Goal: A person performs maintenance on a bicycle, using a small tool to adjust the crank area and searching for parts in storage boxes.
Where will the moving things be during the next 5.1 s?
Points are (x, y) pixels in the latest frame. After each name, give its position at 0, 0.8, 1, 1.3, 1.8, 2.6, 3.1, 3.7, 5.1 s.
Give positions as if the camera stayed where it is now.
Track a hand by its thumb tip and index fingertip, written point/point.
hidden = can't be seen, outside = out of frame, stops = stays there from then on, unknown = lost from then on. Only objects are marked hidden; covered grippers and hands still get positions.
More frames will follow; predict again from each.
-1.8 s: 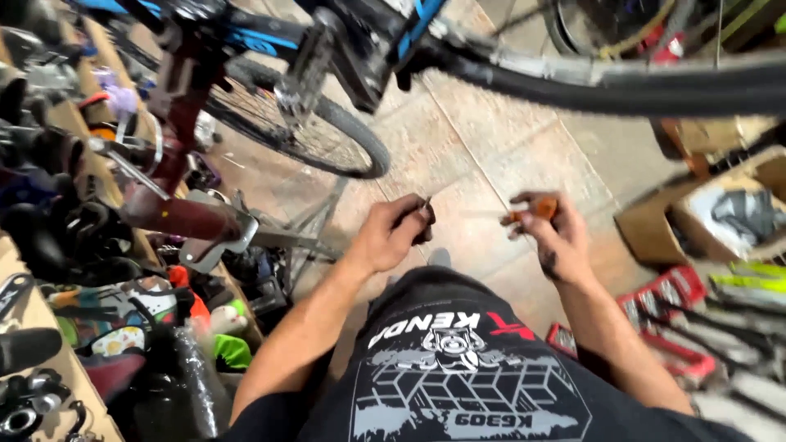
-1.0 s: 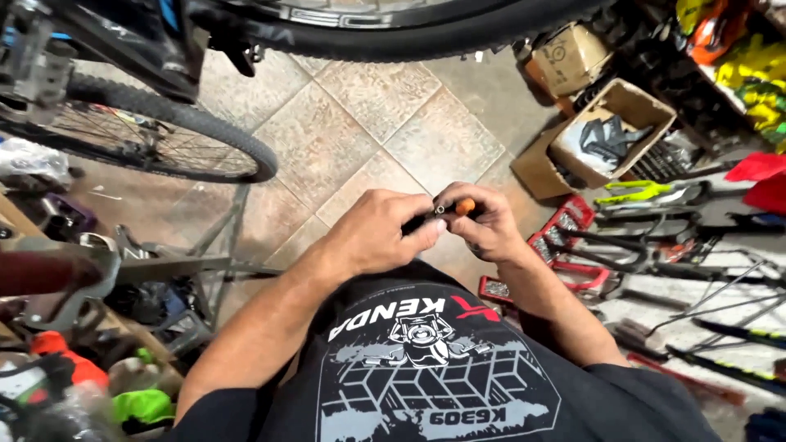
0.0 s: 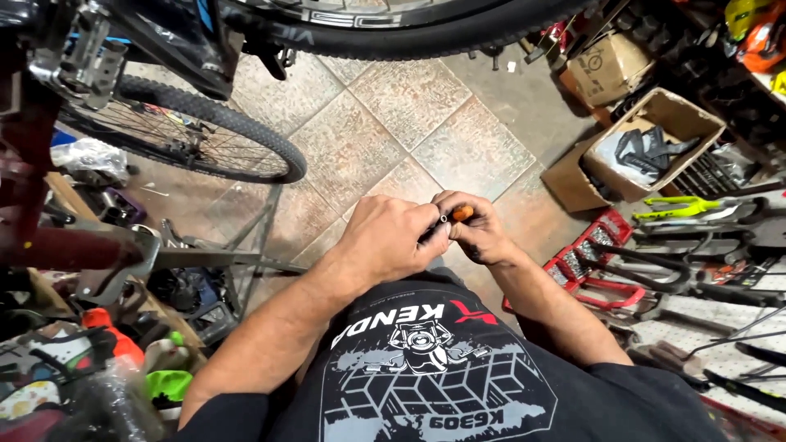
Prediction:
orange T-handle hex key: (459, 215) (549, 176) (614, 147) (627, 88) outside outside outside outside outside
left hand: (449, 228)/(422, 230) (510, 162)/(510, 158) (532, 137)/(531, 144) (564, 90)/(562, 90) outside outside outside outside outside
right hand: (444, 230)/(440, 219) (537, 177)/(538, 164) (604, 145)/(604, 130) (628, 81)/(625, 74) outside outside outside outside outside

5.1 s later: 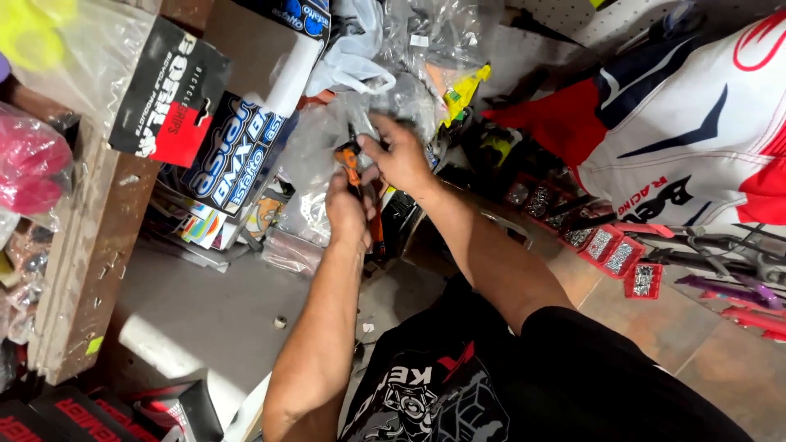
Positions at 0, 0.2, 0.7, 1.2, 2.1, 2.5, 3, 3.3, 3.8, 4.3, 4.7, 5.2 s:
orange T-handle hex key: (351, 169) (365, 167) (336, 166) (324, 170) stops
left hand: (342, 173)/(358, 174) (350, 166)/(366, 162) (326, 170)/(338, 151) (320, 170)/(334, 161) (320, 170)/(326, 159) (323, 169)/(330, 164) (320, 169)/(331, 157) (318, 168)/(329, 162) (317, 169)/(327, 155) (319, 169)/(326, 171) (322, 170)/(330, 165) (323, 172)/(332, 160)
right hand: (360, 138)/(367, 115) (387, 128)/(394, 108) (400, 92)/(420, 59) (408, 106)/(416, 78) (393, 117)/(386, 106) (380, 119)/(374, 95) (380, 93)/(379, 77) (393, 118)/(374, 110) (398, 107)/(397, 104) (407, 121)/(401, 97) (414, 100)/(401, 89) (393, 110)/(391, 101)

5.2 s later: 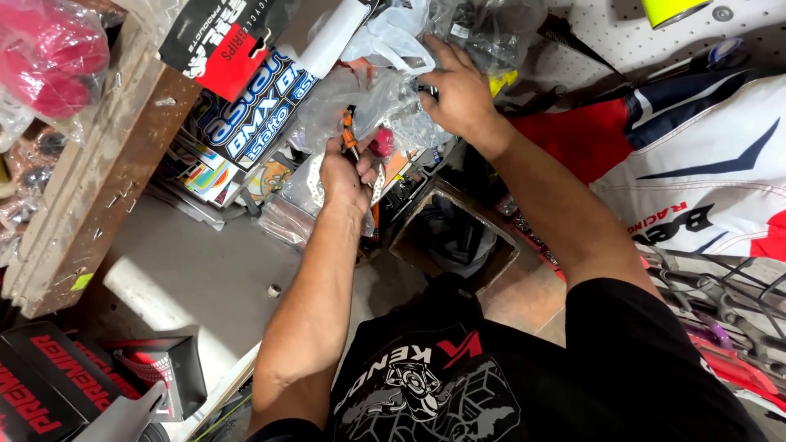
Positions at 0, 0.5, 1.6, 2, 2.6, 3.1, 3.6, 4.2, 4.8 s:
orange T-handle hex key: (349, 139) (372, 152) (383, 201) (393, 288) (392, 398) outside outside (506, 391) (525, 369)
left hand: (343, 144)/(355, 134) (363, 156)/(379, 148) (374, 208)/(387, 213) (386, 283)/(394, 286) (387, 402)/(379, 389) outside/(385, 429) (463, 438)/(454, 417) (504, 364)/(503, 365) (455, 247)/(436, 245)
right hand: (422, 95)/(421, 86) (423, 100)/(436, 98) (465, 167)/(478, 186) (455, 240)/(451, 234) (402, 364)/(399, 354) (400, 430)/(396, 412) (463, 427)/(455, 414) (507, 411)/(500, 396) (515, 384)/(518, 385)

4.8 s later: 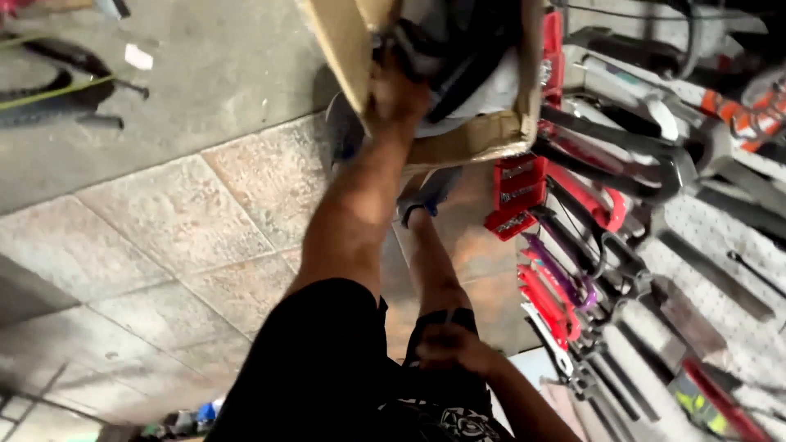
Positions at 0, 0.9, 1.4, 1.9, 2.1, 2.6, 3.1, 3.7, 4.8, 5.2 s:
orange T-handle hex key: (455, 363) (490, 309) (491, 306) (485, 305) (485, 305) (490, 305) (502, 313) (541, 388) outside outside
left hand: (424, 79)/(390, 52) (375, 31)/(371, 21) (375, 41)/(369, 31) (377, 35)/(376, 21) (380, 22)/(375, 9) (364, 21)/(363, 12) (359, 31)/(357, 42) unknown
right hand: (417, 358)/(421, 359) (480, 291)/(497, 308) (481, 289)/(501, 306) (478, 286)/(501, 308) (475, 286)/(493, 303) (484, 285)/(497, 304) (498, 291)/(504, 305) (543, 358)/(541, 384) outside/(570, 391) outside

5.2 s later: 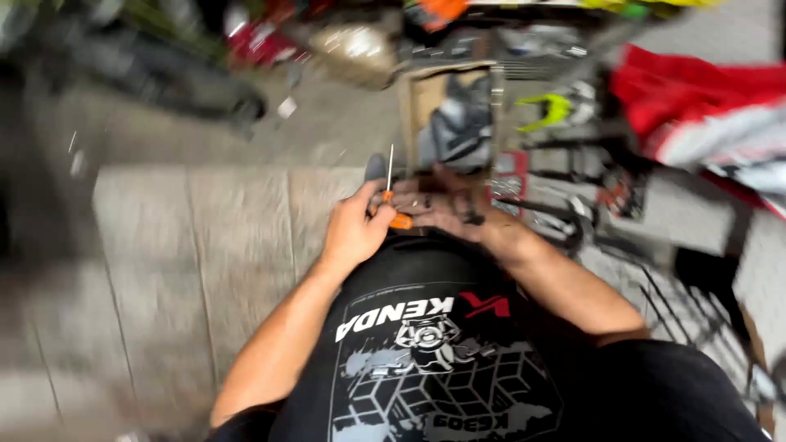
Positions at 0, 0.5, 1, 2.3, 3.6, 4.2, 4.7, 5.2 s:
orange T-handle hex key: (389, 206) (345, 392) outside outside outside outside outside outside
small metal bolt: (415, 203) (335, 311) (271, 435) outside outside outside outside outside
small dark spacer nut: (427, 203) (352, 309) (283, 427) hidden hidden hidden hidden outside
left hand: (393, 209)/(390, 186) (332, 375)/(329, 358) outside outside outside outside outside outside
right hand: (433, 164)/(396, 186) (344, 273)/(316, 305) (264, 408)/(252, 435) outside outside outside outside outside

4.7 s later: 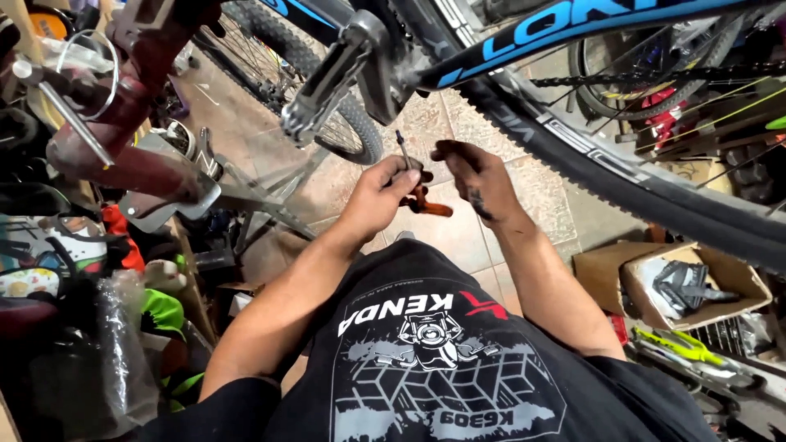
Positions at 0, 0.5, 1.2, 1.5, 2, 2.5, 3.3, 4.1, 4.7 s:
orange T-handle hex key: (418, 194) (438, 178) (441, 167) (443, 169) (440, 166) (437, 165) (434, 163) (440, 160) (440, 160)
left hand: (417, 175)/(421, 169) (423, 151)/(424, 145) (423, 145)/(424, 143) (416, 142)/(419, 140) (406, 136)/(403, 140) (407, 133)/(406, 140) (399, 127)/(403, 136) (396, 126)/(400, 130) (392, 129)/(393, 126)
right hand: (447, 155)/(437, 147) (477, 200)/(475, 178) (458, 186)/(465, 169) (478, 171)/(488, 144) (460, 173)/(442, 208) (467, 163)/(445, 189) (446, 185)/(460, 176) (464, 172)/(456, 186) (472, 166)/(444, 178)

